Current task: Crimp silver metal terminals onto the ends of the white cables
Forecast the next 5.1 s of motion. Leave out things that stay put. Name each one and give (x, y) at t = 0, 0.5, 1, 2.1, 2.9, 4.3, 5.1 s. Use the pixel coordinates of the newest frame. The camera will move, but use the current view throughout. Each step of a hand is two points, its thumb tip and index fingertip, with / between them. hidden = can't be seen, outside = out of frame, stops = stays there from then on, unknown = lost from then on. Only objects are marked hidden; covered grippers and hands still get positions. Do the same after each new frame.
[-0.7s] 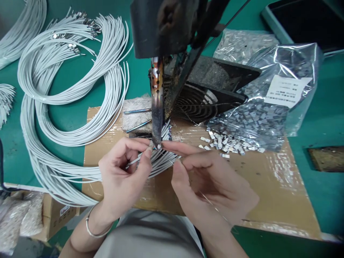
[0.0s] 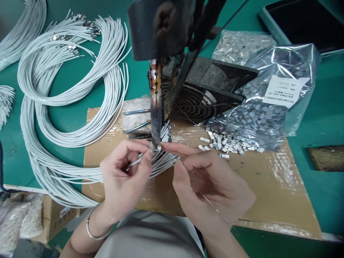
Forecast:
thin solder wire: (212, 205) (209, 204) (208, 203) (209, 204) (208, 203) outside (314, 248)
white cable: (135, 163) (135, 162) (134, 162) (134, 162) (135, 162) (137, 197) hidden
small silver terminal: (159, 148) (158, 148) (158, 148) (158, 149) (159, 149) (166, 185) hidden
left hand: (150, 152)/(150, 157) (151, 151)/(150, 155) (150, 151)/(150, 156) (150, 151)/(151, 157) (150, 151)/(150, 156) (154, 185)/(154, 194) (135, 185)/(143, 180)
right hand: (171, 164)/(176, 176) (171, 163)/(176, 176) (168, 164)/(174, 174) (170, 163)/(174, 173) (168, 161)/(171, 169) outside/(257, 157) (294, 175)/(228, 168)

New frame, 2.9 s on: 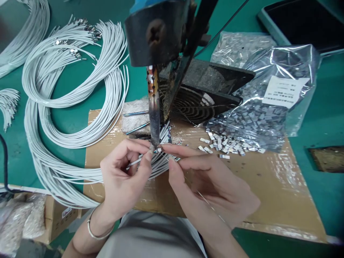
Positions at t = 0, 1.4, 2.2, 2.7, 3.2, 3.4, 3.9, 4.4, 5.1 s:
thin solder wire: (207, 203) outside (315, 250) (274, 218) (221, 221) (222, 227) (224, 234) (222, 225) (216, 251)
white cable: (135, 163) (138, 198) hidden hidden hidden hidden hidden hidden hidden
white cable: hidden hidden hidden (149, 192) (146, 195) (143, 193) (145, 196) (146, 201) (144, 193)
small silver terminal: (159, 150) (166, 185) hidden hidden hidden hidden hidden hidden hidden
small silver terminal: hidden hidden hidden hidden (179, 190) (171, 193) (170, 195) (169, 201) (168, 191)
left hand: (150, 152)/(150, 157) (154, 186)/(154, 195) (136, 185)/(143, 181) (137, 196)/(141, 200) (169, 190)/(166, 202) (169, 188)/(161, 197) (167, 189)/(160, 199) (168, 200)/(159, 212) (165, 189)/(162, 193)
right hand: (167, 162)/(171, 170) outside/(258, 157) (294, 175)/(228, 169) (214, 162)/(212, 162) (183, 189)/(180, 189) (173, 193)/(169, 196) (173, 195)/(170, 200) (172, 206)/(172, 214) (175, 196)/(167, 203)

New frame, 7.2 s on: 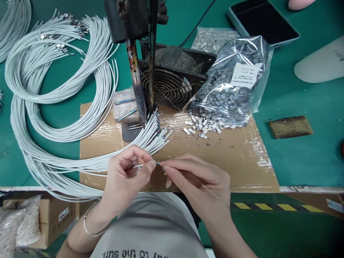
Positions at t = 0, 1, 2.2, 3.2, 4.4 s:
thin solder wire: (202, 183) (209, 177) (206, 179) (197, 166) (194, 161)
white cable: (138, 166) (139, 168) (140, 165) (127, 144) (126, 139)
small silver terminal: (159, 163) (161, 163) (161, 161) (148, 133) (148, 128)
left hand: (154, 161)/(151, 167) (155, 162)/(152, 167) (157, 162)/(156, 166) (145, 138)/(141, 140) (143, 133)/(141, 134)
right hand: (165, 166)/(159, 166) (171, 159)/(171, 163) (167, 156)/(161, 158) (160, 142)/(165, 148) (158, 138)/(162, 142)

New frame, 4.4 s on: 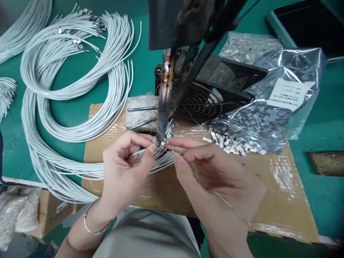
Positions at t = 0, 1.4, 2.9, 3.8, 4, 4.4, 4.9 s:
thin solder wire: (221, 199) (220, 197) (222, 198) (219, 196) (218, 195) (216, 193) (213, 192)

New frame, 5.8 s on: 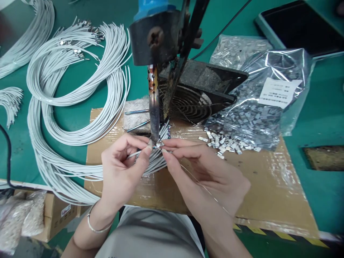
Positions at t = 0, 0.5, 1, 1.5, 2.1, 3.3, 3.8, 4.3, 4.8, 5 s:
thin solder wire: (203, 186) (203, 187) (201, 187) (201, 187) (200, 187) (301, 218) (276, 222) (237, 220) (230, 226) (232, 229)
white cable: (134, 154) (135, 154) (134, 155) (135, 154) (135, 156) (165, 205) stops
white cable: hidden hidden hidden hidden hidden hidden (156, 198) (154, 189) stops
small silver terminal: (159, 145) (159, 145) (159, 146) (159, 147) (159, 148) (181, 204) stops
small silver terminal: hidden hidden hidden hidden hidden hidden hidden (187, 184) (178, 191) (180, 194)
left hand: (154, 149)/(151, 150) (155, 152)/(151, 152) (154, 150)/(151, 151) (152, 148)/(150, 152) (154, 151)/(150, 153) (129, 175)/(134, 178) (156, 210)/(161, 198) (173, 187)/(171, 192) (175, 188)/(168, 197) (179, 191)/(169, 198)
right hand: (165, 154)/(167, 157) (167, 154)/(169, 159) (166, 155)/(166, 158) (166, 154)/(164, 159) (166, 155)/(166, 158) (243, 158)/(230, 157) (218, 158)/(212, 157) (187, 182)/(183, 185) (180, 188)/(173, 190) (182, 190)/(173, 191)

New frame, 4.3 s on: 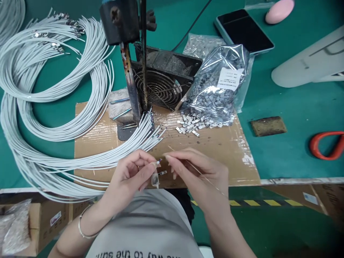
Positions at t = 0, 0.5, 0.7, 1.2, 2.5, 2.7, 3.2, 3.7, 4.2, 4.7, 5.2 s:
thin solder wire: (203, 176) (198, 179) (198, 181) (219, 172) (212, 174) (208, 175) (191, 176) (198, 176) (183, 179) (185, 181) (202, 173)
white cable: (141, 167) (140, 166) (142, 168) (140, 165) (138, 167) (137, 166) (136, 166) (137, 170) (137, 165) (134, 162) (132, 164)
small silver terminal: (167, 158) (159, 164) (162, 165) (182, 153) (177, 155) (169, 159) (154, 164) (156, 165) (153, 159) (152, 156) (152, 159)
left hand: (156, 161)/(155, 168) (157, 161)/(153, 172) (160, 163)/(154, 173) (156, 158)/(150, 168) (154, 160)/(146, 172) (153, 159)/(146, 171) (152, 161)/(144, 168) (154, 162)/(144, 174) (150, 153)/(148, 163) (151, 154)/(148, 160) (149, 156)/(147, 162)
right hand: (167, 157)/(164, 159) (162, 162)/(156, 163) (164, 163)/(155, 163) (185, 150)/(182, 147) (180, 156)/(169, 155) (172, 158)/(164, 155) (154, 162)/(152, 160) (157, 165)/(153, 171) (154, 158)/(149, 162) (158, 163)/(147, 159) (165, 157)/(158, 158)

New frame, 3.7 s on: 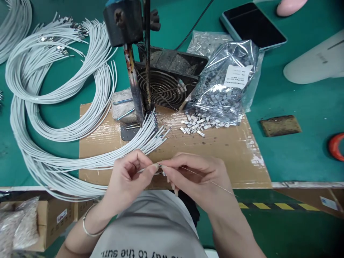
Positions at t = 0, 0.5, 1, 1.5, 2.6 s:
thin solder wire: (204, 178) (188, 181) (191, 183) (209, 175) (199, 181)
white cable: (141, 171) (141, 166) (138, 163) (136, 165) (137, 165)
small silver terminal: (160, 166) (157, 160) (157, 157) (156, 160) (157, 161)
left hand: (158, 163)/(148, 175) (154, 154)/(152, 164) (155, 155)/(153, 161) (153, 157)/(151, 163) (153, 159)/(151, 164)
right hand: (162, 166)/(158, 172) (158, 159)/(153, 163) (162, 164)/(151, 160) (170, 158)/(162, 159) (164, 164)/(157, 163)

